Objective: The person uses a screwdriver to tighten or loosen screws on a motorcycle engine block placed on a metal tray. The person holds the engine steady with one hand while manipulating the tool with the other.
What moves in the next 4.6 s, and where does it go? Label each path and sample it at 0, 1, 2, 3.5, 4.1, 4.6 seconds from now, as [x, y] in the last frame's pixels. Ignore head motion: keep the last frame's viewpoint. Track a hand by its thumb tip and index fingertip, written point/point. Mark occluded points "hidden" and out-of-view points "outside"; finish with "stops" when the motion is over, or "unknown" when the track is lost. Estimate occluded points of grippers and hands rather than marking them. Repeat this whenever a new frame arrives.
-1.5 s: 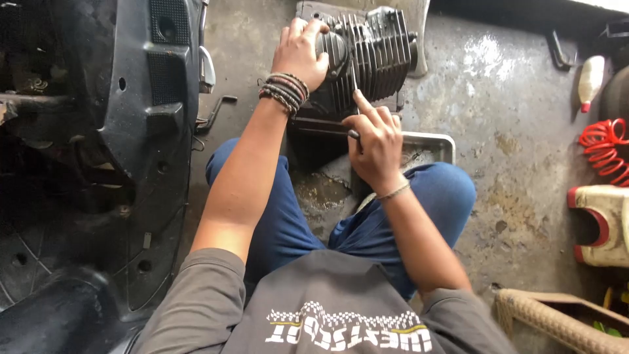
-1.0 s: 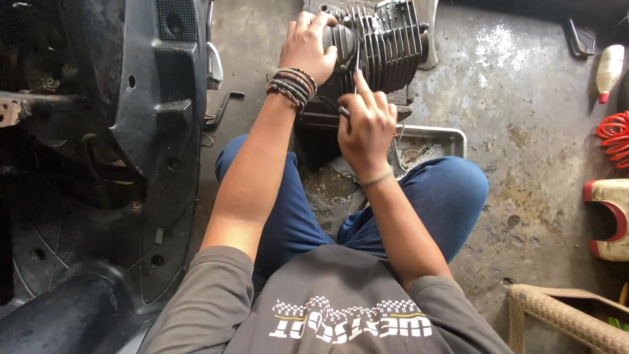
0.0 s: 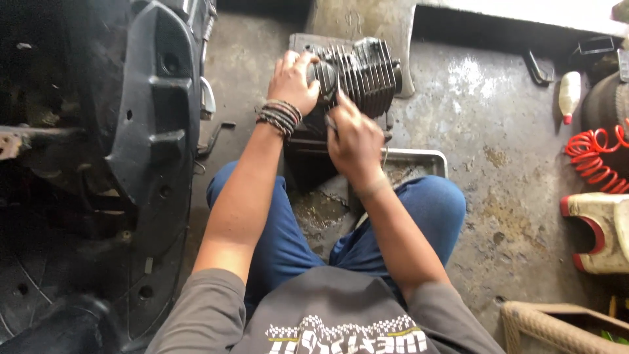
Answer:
black-handled screwdriver: [337, 98] [344, 122] [343, 121] [343, 106] [353, 105] [356, 96]
finned motorcycle engine block: [349, 81] [346, 95] [342, 89] [348, 79] stops
left hand: [310, 83]/[315, 61] [319, 101]/[320, 88] [324, 106]/[318, 85] [325, 106]/[326, 72] [322, 103]/[326, 75] [318, 97]/[319, 64]
right hand: [335, 124]/[338, 122] [347, 153]/[342, 147] [347, 154]/[342, 148] [345, 135]/[340, 129] [356, 122]/[345, 121] [360, 112]/[348, 111]

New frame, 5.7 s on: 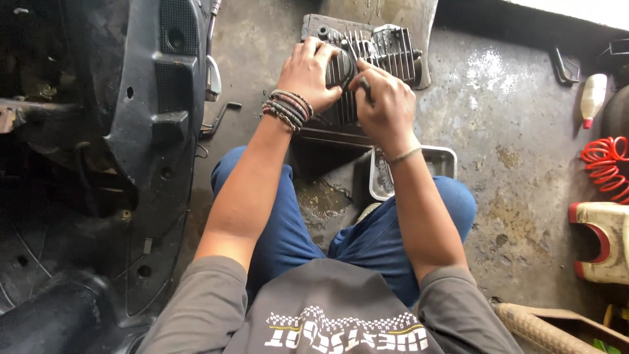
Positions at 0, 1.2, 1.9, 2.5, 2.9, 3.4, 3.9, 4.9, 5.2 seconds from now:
black-handled screwdriver: [359, 69] [356, 99] [348, 73] [354, 75] [351, 88] [358, 107] [360, 106] [355, 78] [362, 83]
right hand: [365, 89]/[356, 92] [355, 128]/[354, 126] [352, 100]/[350, 96] [360, 99]/[354, 99] [354, 119]/[353, 119] [359, 143]/[360, 141] [366, 134]/[359, 132] [356, 102]/[350, 101] [363, 105]/[355, 106]

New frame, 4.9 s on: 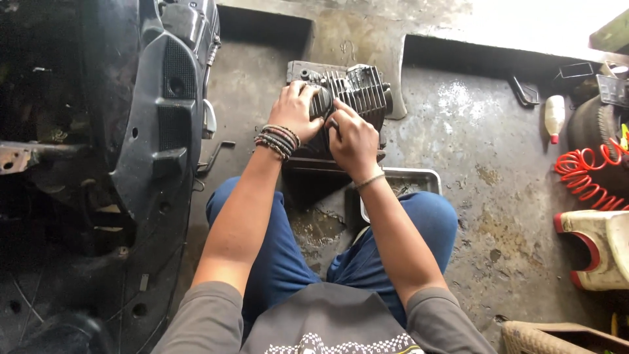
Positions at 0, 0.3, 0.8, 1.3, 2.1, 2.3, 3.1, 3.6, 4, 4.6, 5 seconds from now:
black-handled screwdriver: [333, 110] [339, 114] [340, 122] [332, 113] [330, 112] [331, 108] [338, 132] [342, 138] [344, 136] [350, 153] [342, 124]
right hand: [336, 130]/[331, 129] [342, 132]/[335, 133] [343, 136]/[337, 141] [336, 132]/[333, 133] [332, 132]/[333, 131] [335, 128]/[333, 128] [342, 157]/[343, 156] [347, 163]/[345, 163] [351, 163]/[347, 163] [354, 179]/[348, 177] [344, 140]/[338, 142]

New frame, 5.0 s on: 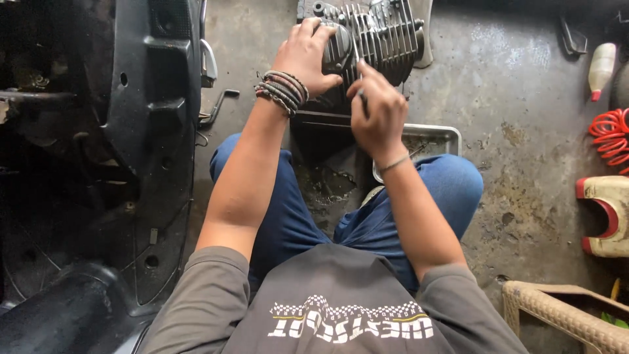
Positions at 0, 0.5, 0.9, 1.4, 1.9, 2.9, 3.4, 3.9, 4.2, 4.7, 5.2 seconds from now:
black-handled screwdriver: [360, 77] [368, 47] [360, 25] [355, 0] [351, 9] [351, 42] [362, 42] [350, 28] [343, 27] [325, 26] [341, 33]
finned motorcycle engine block: [364, 49] [356, 55] [355, 54] [352, 56] [349, 57] [355, 52] [354, 53] [357, 54] [355, 55] [358, 55] [353, 55]
left hand: [333, 78]/[332, 27] [319, 68]/[308, 32] [321, 68]/[308, 35] [322, 66]/[309, 34] [320, 66]/[308, 34] [318, 66]/[307, 32] stops
right hand: [361, 97]/[354, 99] [368, 61]/[353, 68] [362, 36]/[351, 48] [354, 1]/[344, 18] [348, 12]/[344, 29] [352, 52]/[349, 57] [365, 58]/[355, 66] [353, 42]/[347, 49] [346, 43]/[343, 48] [332, 36]/[337, 41] [346, 46]/[342, 51]

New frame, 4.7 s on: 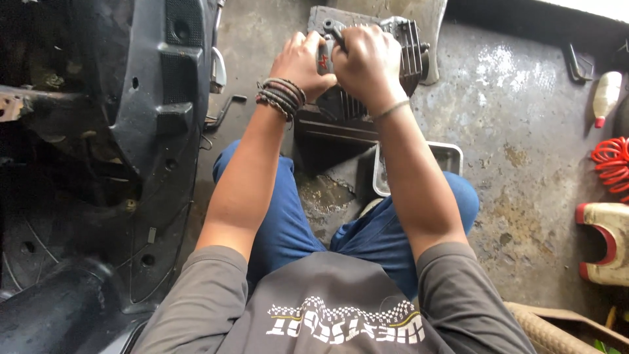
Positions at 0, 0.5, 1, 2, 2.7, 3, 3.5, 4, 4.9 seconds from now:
black-handled screwdriver: [337, 37] [353, 45] [328, 40] [350, 42] [348, 43] [352, 44] [365, 69] [374, 98] [353, 115]
left hand: [327, 79]/[320, 46] [324, 76]/[316, 45] [321, 74]/[319, 51] [326, 79]/[318, 46] [325, 78]/[317, 46] [325, 77]/[317, 46] [327, 75]/[318, 42] [327, 70]/[318, 39] [327, 66]/[317, 41]
right hand: [343, 48]/[348, 52] [357, 58]/[353, 62] [343, 58]/[346, 61] [354, 53]/[354, 59] [349, 53]/[351, 59] [354, 55]/[347, 64] [370, 84]/[360, 95] [377, 120]/[368, 122] [350, 137]/[347, 139]

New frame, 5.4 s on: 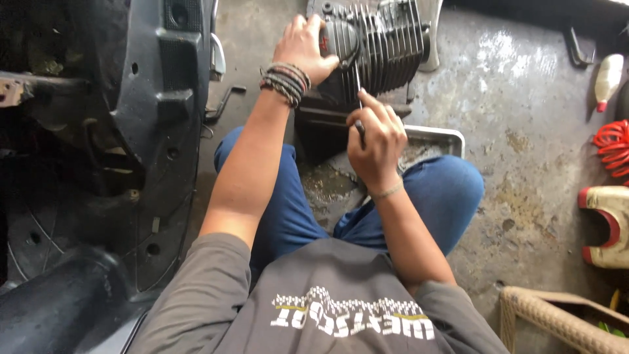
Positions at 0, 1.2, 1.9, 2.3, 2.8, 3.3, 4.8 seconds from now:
black-handled screwdriver: [359, 106] [352, 104] [374, 108] [370, 102] [378, 101] [359, 57] [367, 69]
right hand: [356, 128]/[352, 128] [342, 134]/[337, 127] [373, 133]/[363, 131] [368, 127]/[359, 128] [377, 124]/[371, 126] [355, 81]/[355, 82] [369, 90]/[361, 93]

